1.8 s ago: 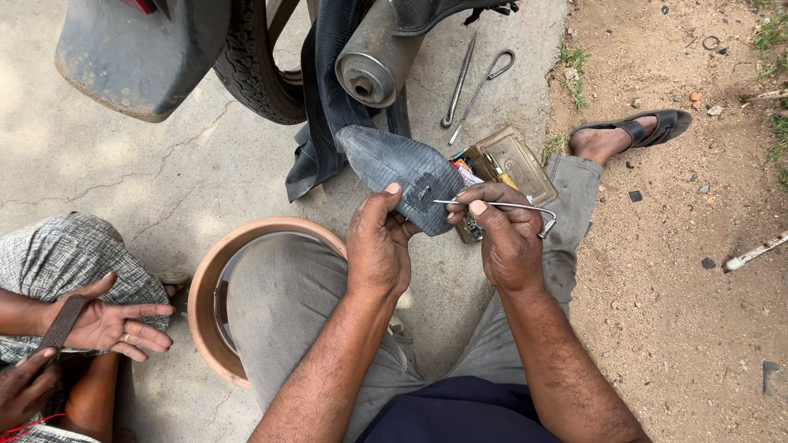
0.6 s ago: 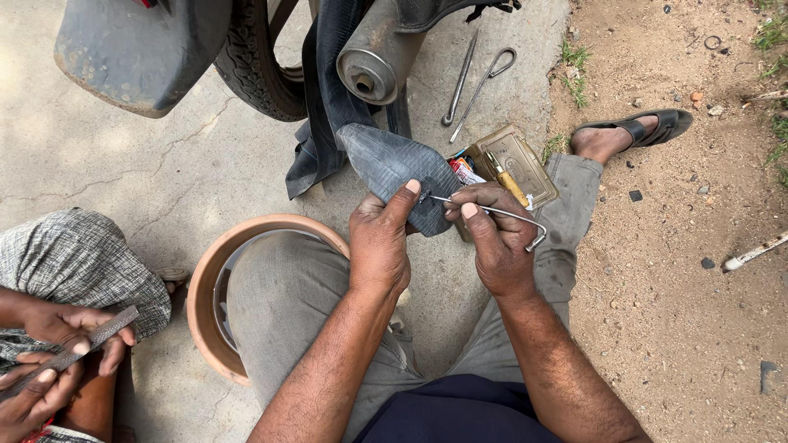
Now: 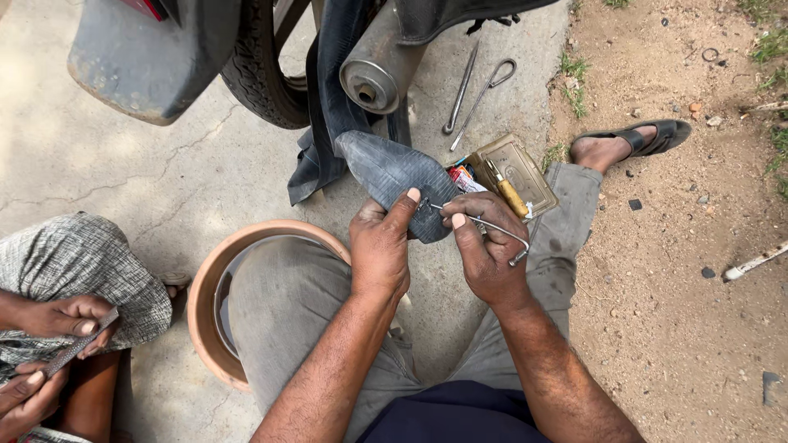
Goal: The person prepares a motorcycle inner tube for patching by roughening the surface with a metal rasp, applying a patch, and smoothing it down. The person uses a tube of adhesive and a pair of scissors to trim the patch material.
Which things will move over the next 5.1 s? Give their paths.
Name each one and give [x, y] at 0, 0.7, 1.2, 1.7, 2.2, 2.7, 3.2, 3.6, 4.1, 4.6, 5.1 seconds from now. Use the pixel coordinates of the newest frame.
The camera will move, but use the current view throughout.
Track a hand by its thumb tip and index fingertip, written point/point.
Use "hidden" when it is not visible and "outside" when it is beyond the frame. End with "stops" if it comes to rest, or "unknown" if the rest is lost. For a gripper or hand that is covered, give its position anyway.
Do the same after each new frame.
bent metal pick: [486, 223] [484, 221] [492, 221] [487, 222] [487, 221] [488, 219] [497, 219] [495, 218] [492, 218] [491, 219] [504, 205]
left hand: [411, 192]/[414, 189] [411, 190]/[414, 187] [411, 191]/[414, 187] [410, 190]/[411, 184] [413, 192]/[414, 186] [414, 191]/[413, 186] [414, 190]/[416, 186] [414, 190]/[416, 186] [415, 190]/[415, 184] [412, 190]/[415, 184] [396, 184]/[415, 188]
right hand: [460, 215]/[449, 209] [456, 214]/[447, 206] [462, 211]/[452, 204] [458, 211]/[448, 207] [456, 210]/[448, 205] [456, 209]/[447, 204] [469, 211]/[458, 206] [466, 211]/[456, 206] [461, 209]/[450, 204] [462, 210]/[450, 206] [481, 203]/[468, 196]

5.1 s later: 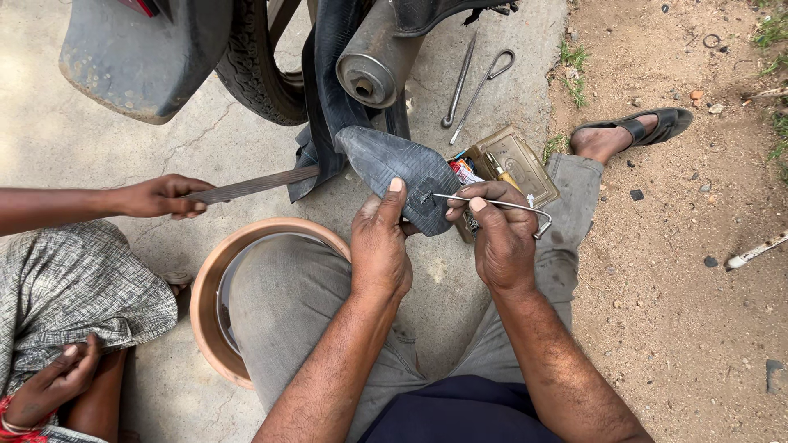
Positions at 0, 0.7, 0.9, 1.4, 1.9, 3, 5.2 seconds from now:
black rubber inner tube: [384, 160] [383, 160] [384, 160] [384, 159] [384, 157] [384, 152] [385, 141]
bent metal pick: [502, 203] [503, 201] [497, 203] [497, 202] [498, 201] [489, 193] [475, 167]
left hand: [394, 184]/[413, 187] [392, 184]/[412, 190] [394, 184]/[414, 189] [393, 183]/[414, 190] [395, 182]/[415, 188] [392, 167]/[408, 169] unknown
right hand: [479, 201]/[466, 195] [478, 198]/[466, 193] [472, 201]/[461, 195] [471, 200]/[461, 194] [472, 200]/[463, 192] [457, 181]/[457, 167] [443, 161]/[443, 150]

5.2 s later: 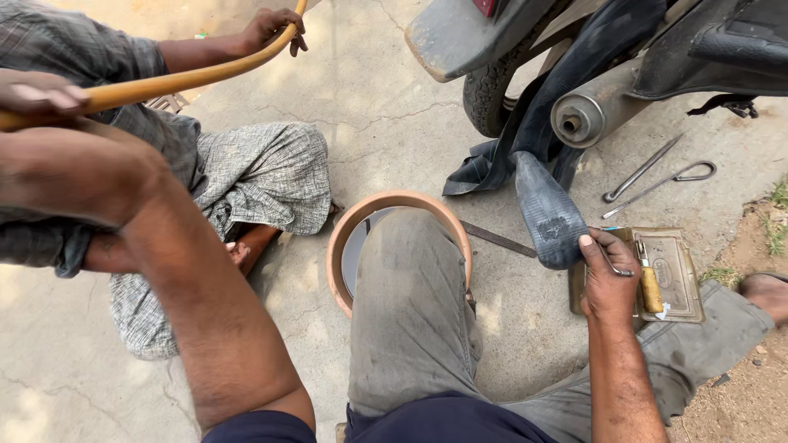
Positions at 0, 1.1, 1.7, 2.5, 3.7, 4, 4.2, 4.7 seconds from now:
bent metal pick: [611, 262] [588, 279] [638, 283] [640, 283] [626, 281] [627, 279] [634, 278] [511, 317]
long metal rasp: [499, 240] [499, 240] [499, 240] [499, 240] [499, 240] [499, 240] [499, 240] [466, 231]
yellow air hose: hidden [328, 149] [335, 176] stops
right hand: [584, 240]/[588, 232] [570, 252]/[573, 244] [631, 260]/[621, 242] [612, 269]/[605, 258] [597, 264]/[592, 254] [598, 263]/[590, 253] [615, 266]/[606, 254] [503, 314]/[507, 320]

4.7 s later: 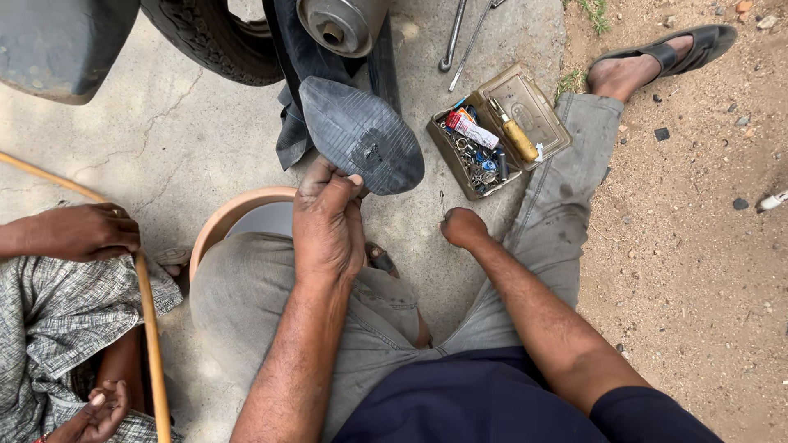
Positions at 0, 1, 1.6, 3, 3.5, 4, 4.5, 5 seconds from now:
black rubber inner tube: [348, 123] [367, 108] [362, 121] [388, 128] [389, 125] [388, 128] [384, 125] [384, 122]
long metal rasp: [317, 193] [320, 177] [523, 211] [468, 134] [465, 128] [468, 128] [465, 123] [463, 121]
left hand: [354, 177]/[355, 147] [390, 165]/[382, 139] [403, 185]/[387, 140] [448, 195]/[449, 159] [449, 195]/[450, 167] [444, 197]/[445, 165] stops
right hand: [437, 222]/[445, 222] [390, 181]/[391, 171] [564, 160]/[551, 162] [470, 205]/[485, 157] [468, 204]/[483, 155] [470, 207]/[486, 159] stops

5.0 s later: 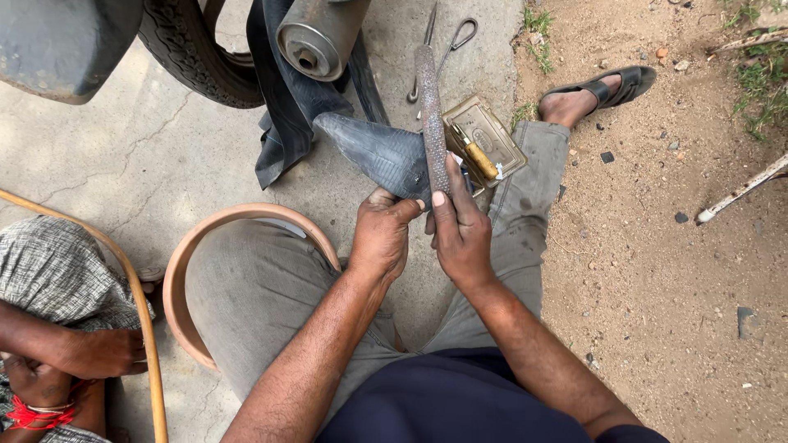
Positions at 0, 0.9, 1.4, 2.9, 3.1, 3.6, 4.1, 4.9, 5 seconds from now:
black rubber inner tube: [371, 146] [372, 156] [372, 155] [373, 168] [359, 164] [360, 170] [364, 167] [349, 158] [351, 158]
long metal rasp: [432, 130] [431, 159] [432, 152] [440, 175] [476, 169] outside outside [492, 190] [489, 202]
left hand: [420, 207]/[420, 184] [421, 209]/[420, 183] [422, 208]/[422, 186] [415, 213]/[417, 191] [400, 210]/[402, 191] [385, 206]/[386, 199] [385, 204]/[386, 200] [383, 205]/[382, 185] [386, 206]/[382, 183]
right hand: [439, 215]/[452, 174] [440, 228]/[452, 190] [439, 224]/[452, 183] [444, 223]/[455, 183] [442, 217]/[446, 212] outside outside [478, 204]/[476, 208] [480, 205]/[478, 207]

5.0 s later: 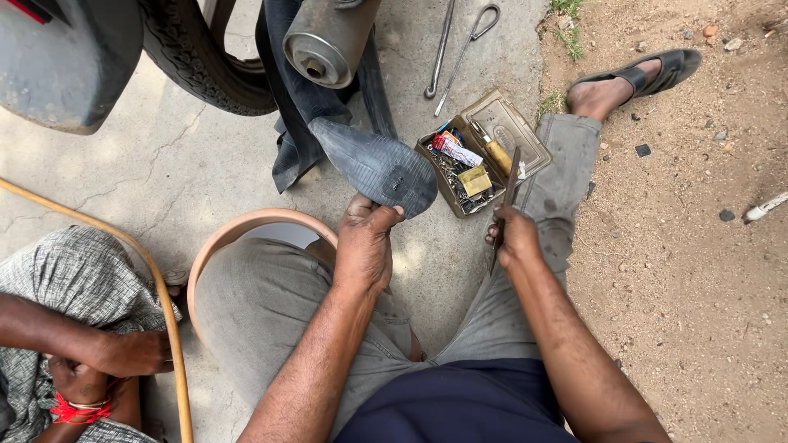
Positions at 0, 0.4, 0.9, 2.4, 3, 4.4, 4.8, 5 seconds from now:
long metal rasp: [508, 201] [461, 185] [404, 163] [413, 145] [423, 153] [408, 139] [417, 180] [421, 136]
left hand: [396, 209]/[393, 184] [404, 214]/[402, 184] [399, 209]/[398, 186] [407, 212]/[405, 189] stops
right hand: [499, 204]/[496, 206] [475, 251]/[470, 225] [431, 248]/[439, 205] [428, 232]/[440, 189] [441, 240]/[450, 197] [429, 228]/[440, 186] [435, 253]/[443, 211] [438, 228]/[449, 184]

